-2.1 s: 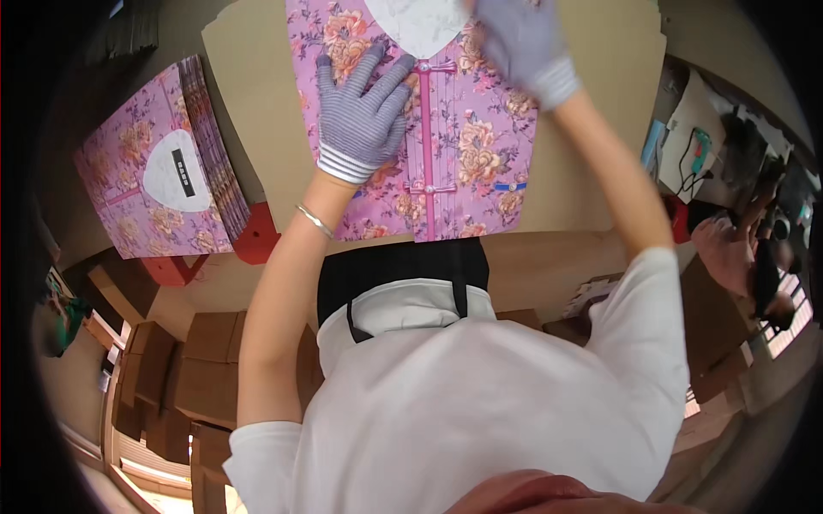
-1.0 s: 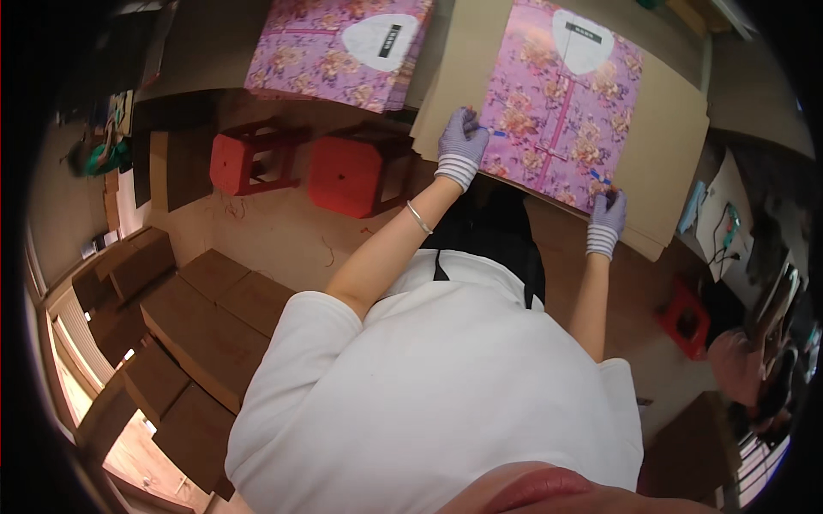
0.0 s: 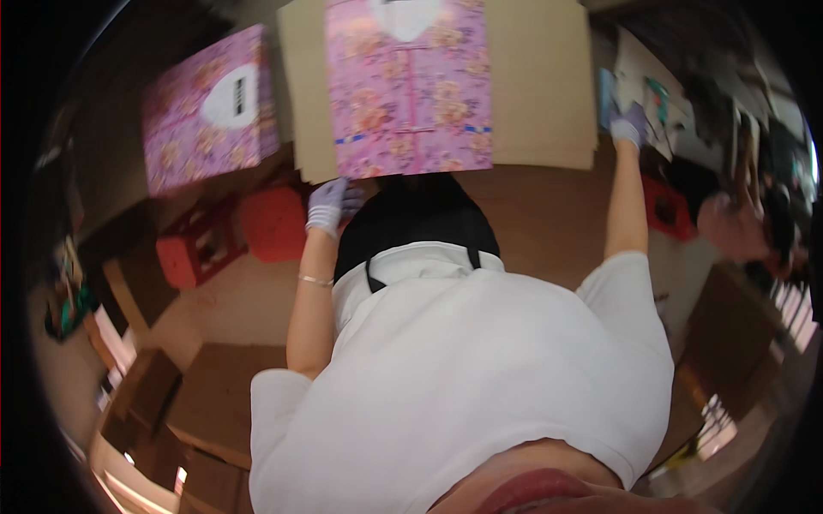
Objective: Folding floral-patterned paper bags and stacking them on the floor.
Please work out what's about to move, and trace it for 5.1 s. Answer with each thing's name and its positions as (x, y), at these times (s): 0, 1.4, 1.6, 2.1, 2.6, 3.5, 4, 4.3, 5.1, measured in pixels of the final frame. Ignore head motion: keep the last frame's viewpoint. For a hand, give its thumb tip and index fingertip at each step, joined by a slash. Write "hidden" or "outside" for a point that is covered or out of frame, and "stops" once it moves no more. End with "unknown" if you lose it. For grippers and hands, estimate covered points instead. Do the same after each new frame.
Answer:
pink floral paper bag: (410, 84) (440, 106) (426, 104) (392, 113) (393, 114) (377, 119) (414, 148) (407, 146) (403, 120)
light blue stapler: (607, 98) (442, 199) (431, 196) (464, 192) (487, 197) (477, 219) (535, 216) (522, 206) (450, 216)
left hand: (346, 173)/(353, 183) (412, 190)/(415, 194) (387, 184)/(393, 183) (368, 190)/(387, 183) (396, 177)/(411, 177) (392, 172)/(404, 164) (341, 154)/(335, 159) (325, 131)/(326, 136) (399, 173)/(395, 176)
right hand: (610, 110)/(636, 104) (430, 223)/(437, 222) (420, 221)/(430, 222) (453, 213)/(468, 207) (471, 208)/(473, 206) (468, 233)/(473, 227) (526, 224)/(519, 217) (516, 214)/(509, 208) (441, 238)/(446, 234)

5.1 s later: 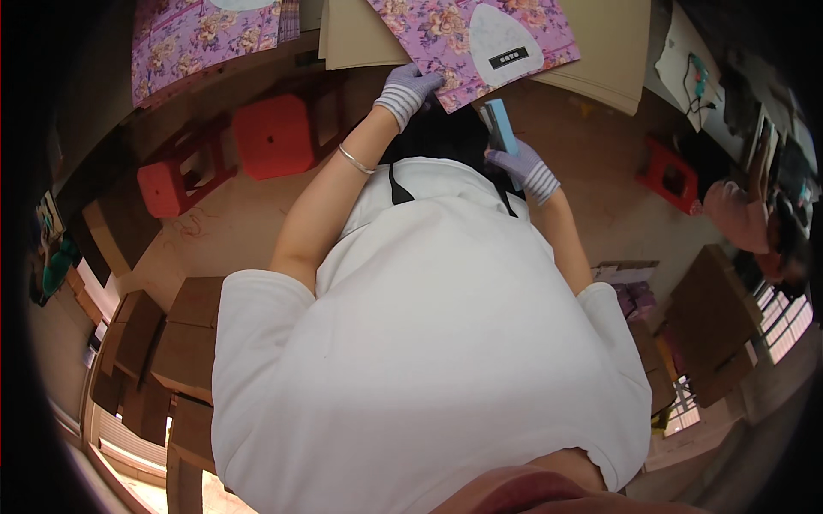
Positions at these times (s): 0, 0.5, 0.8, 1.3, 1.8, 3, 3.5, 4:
pink floral paper bag: (463, 19) (464, 24) (444, 28) outside (208, 11) stops
light blue stapler: (502, 128) (480, 114) (548, 94) (580, 119) (617, 100) hidden hidden (660, 63)
left hand: (443, 77)/(436, 81) (440, 81)/(436, 85) (406, 89)/(405, 91) (324, 81)/(324, 65) (251, 63)/(271, 68) (412, 36)/outside outside outside
right hand: (485, 153)/(487, 150) (464, 136)/(476, 136) (532, 106)/(536, 118) (557, 130)/(559, 131) (598, 107)/(612, 107) (666, 50)/(674, 47) (686, 63)/(689, 53) outside

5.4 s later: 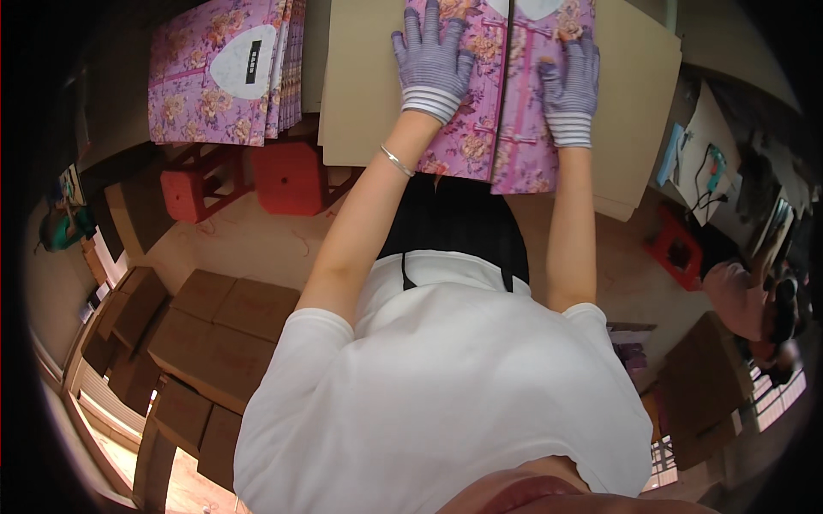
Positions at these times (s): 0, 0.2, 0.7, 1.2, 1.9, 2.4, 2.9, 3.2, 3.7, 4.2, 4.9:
pink floral paper bag: (504, 77) (498, 75) (496, 83) (496, 83) (499, 86) (501, 97) (506, 110) (490, 109) (499, 111) stops
left hand: (470, 53)/(459, 18) (472, 55)/(459, 21) (470, 62)/(461, 30) (475, 59)/(472, 28) (470, 69)/(477, 42) (453, 155)/(467, 121) (437, 158)/(444, 148) (425, 154)/(429, 151) (435, 156)/(437, 147) (431, 155)/(434, 146) (427, 159)/(432, 145)
right hand: (539, 57)/(564, 34) (516, 55)/(545, 34) (503, 45)/(531, 21) (510, 46)/(535, 18) (522, 41)/(546, 14) (513, 184)/(515, 175) (497, 139)/(508, 128) (483, 135)/(495, 125) (493, 134)/(504, 124) stops

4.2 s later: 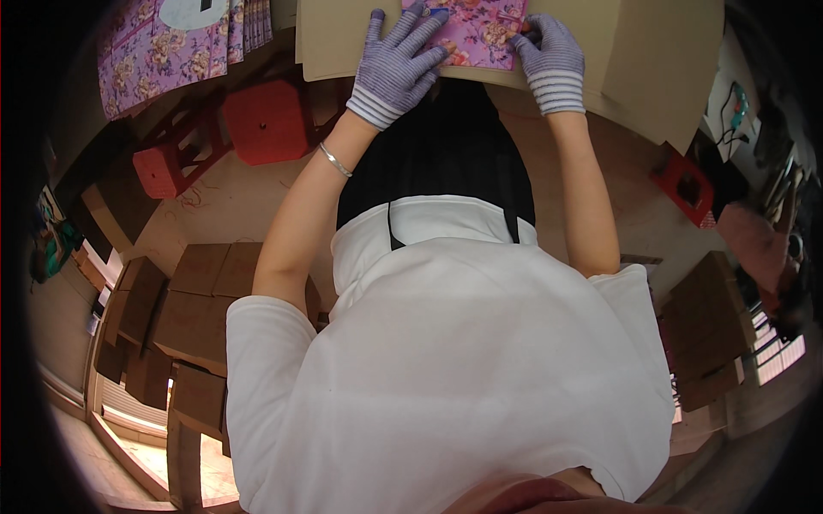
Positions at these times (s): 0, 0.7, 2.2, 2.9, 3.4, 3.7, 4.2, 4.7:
pink floral paper bag: (514, 13) (517, 8) outside outside outside outside stops
right hand: (512, 38)/(527, 26) (512, 41)/(531, 24) (505, 62)/(527, 38) (510, 47)/(530, 26) (605, 31)/(614, 22) (740, 51)/(703, 25) outside outside

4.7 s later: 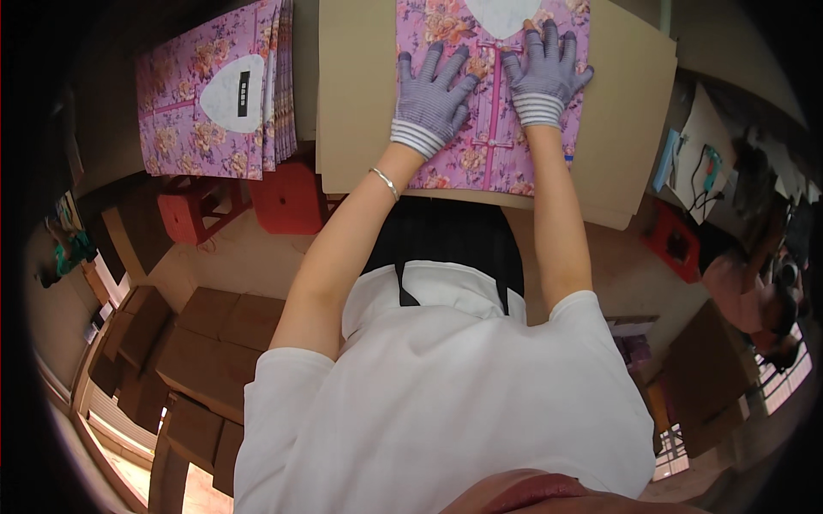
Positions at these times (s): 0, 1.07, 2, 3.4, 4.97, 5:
pink floral paper bag: (492, 93) (493, 94) (487, 97) (486, 113) (447, 124) (446, 124)
light blue stapler: (665, 161) (665, 161) (665, 161) (511, 256) (531, 242) (528, 240)
left hand: (461, 102)/(475, 76) (470, 110)/(492, 83) (463, 109)/(489, 82) (407, 190)/(397, 191) (441, 193)/(450, 191) (442, 194)/(451, 194)
right hand: (504, 51)/(527, 25) (504, 52)/(528, 27) (515, 106)/(508, 69) (497, 280)/(502, 256) (501, 238)/(509, 233) (503, 239)/(509, 234)

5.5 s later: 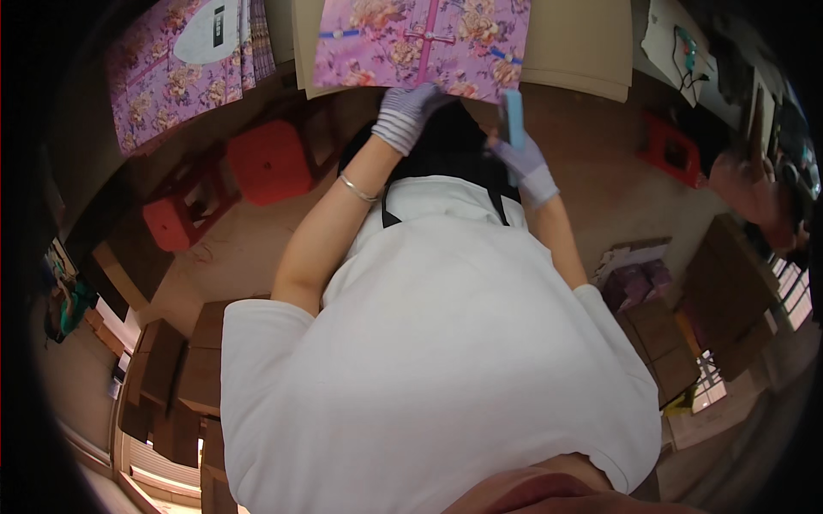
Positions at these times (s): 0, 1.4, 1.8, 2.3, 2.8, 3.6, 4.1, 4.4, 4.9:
pink floral paper bag: (427, 23) (483, 39) (473, 39) (428, 0) (162, 69) (176, 55) stops
light blue stapler: (512, 121) (479, 124) (544, 114) (575, 121) (653, 48) hidden hidden (664, 39) (664, 39)
left hand: (434, 85)/(437, 72) (449, 97)/(450, 98) (427, 100)/(428, 100) (396, 65)/(399, 52) (193, 108)/(201, 97) (406, 54)/(395, 19) (283, 11)/(271, 7) outside outside
right hand: (490, 138)/(495, 133) (461, 145)/(470, 148) (520, 120)/(522, 130) (558, 138)/(560, 130) (640, 52)/(658, 58) (687, 59)/(689, 51) (665, 51)/(664, 35) outside outside

